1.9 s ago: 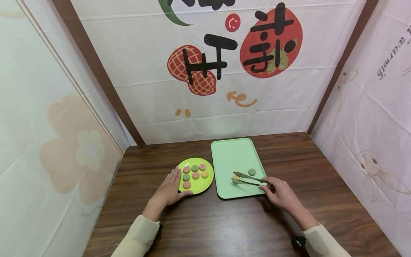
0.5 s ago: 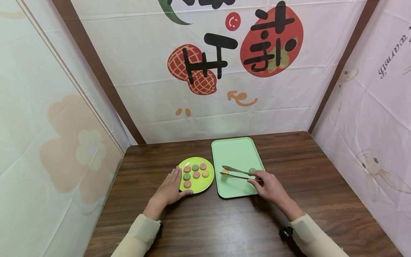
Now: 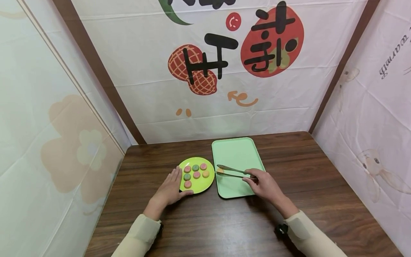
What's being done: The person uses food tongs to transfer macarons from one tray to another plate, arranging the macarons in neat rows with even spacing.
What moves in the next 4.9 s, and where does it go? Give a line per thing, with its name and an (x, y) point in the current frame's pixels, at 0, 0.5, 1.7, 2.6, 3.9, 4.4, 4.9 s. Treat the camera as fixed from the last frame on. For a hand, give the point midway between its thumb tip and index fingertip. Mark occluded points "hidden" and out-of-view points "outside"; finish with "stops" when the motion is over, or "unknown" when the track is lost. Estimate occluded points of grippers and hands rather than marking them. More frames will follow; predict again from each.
metal food tongs: (235, 173) (228, 173) (218, 178) (213, 179) stops
yellow macaron: (220, 171) (214, 171) (203, 178) (199, 179) stops
right hand: (235, 177) (229, 177) (218, 180) (214, 182) (210, 182) stops

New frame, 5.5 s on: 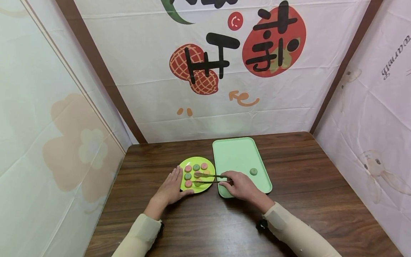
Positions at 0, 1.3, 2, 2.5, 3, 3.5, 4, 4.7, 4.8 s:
metal food tongs: (213, 178) (226, 177) (235, 175) (241, 174) (245, 173) (251, 173) (258, 173) (266, 173) (266, 173)
right hand: (212, 181) (225, 180) (234, 179) (240, 178) (245, 176) (251, 177) (258, 177) (266, 178) (266, 178)

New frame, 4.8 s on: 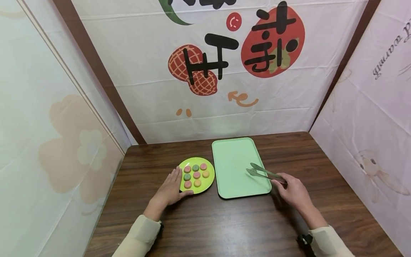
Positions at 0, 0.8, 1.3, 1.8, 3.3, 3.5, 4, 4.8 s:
metal food tongs: (265, 173) (266, 175) (267, 175) (267, 175) (252, 174) (250, 173) (243, 173) (233, 173)
green macaron: (253, 171) (254, 172) (254, 172) (253, 172) (238, 172) (235, 171) (229, 170) (218, 171)
right hand: (265, 178) (267, 180) (267, 180) (267, 179) (252, 178) (250, 178) (243, 176) (232, 176)

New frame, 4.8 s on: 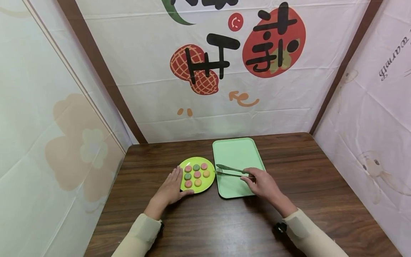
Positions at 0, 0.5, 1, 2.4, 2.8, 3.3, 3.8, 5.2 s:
metal food tongs: (234, 173) (228, 174) (224, 177) (221, 178) stops
green macaron: (219, 171) (214, 173) (210, 176) (207, 179) stops
right hand: (233, 176) (228, 177) (224, 179) (219, 180) stops

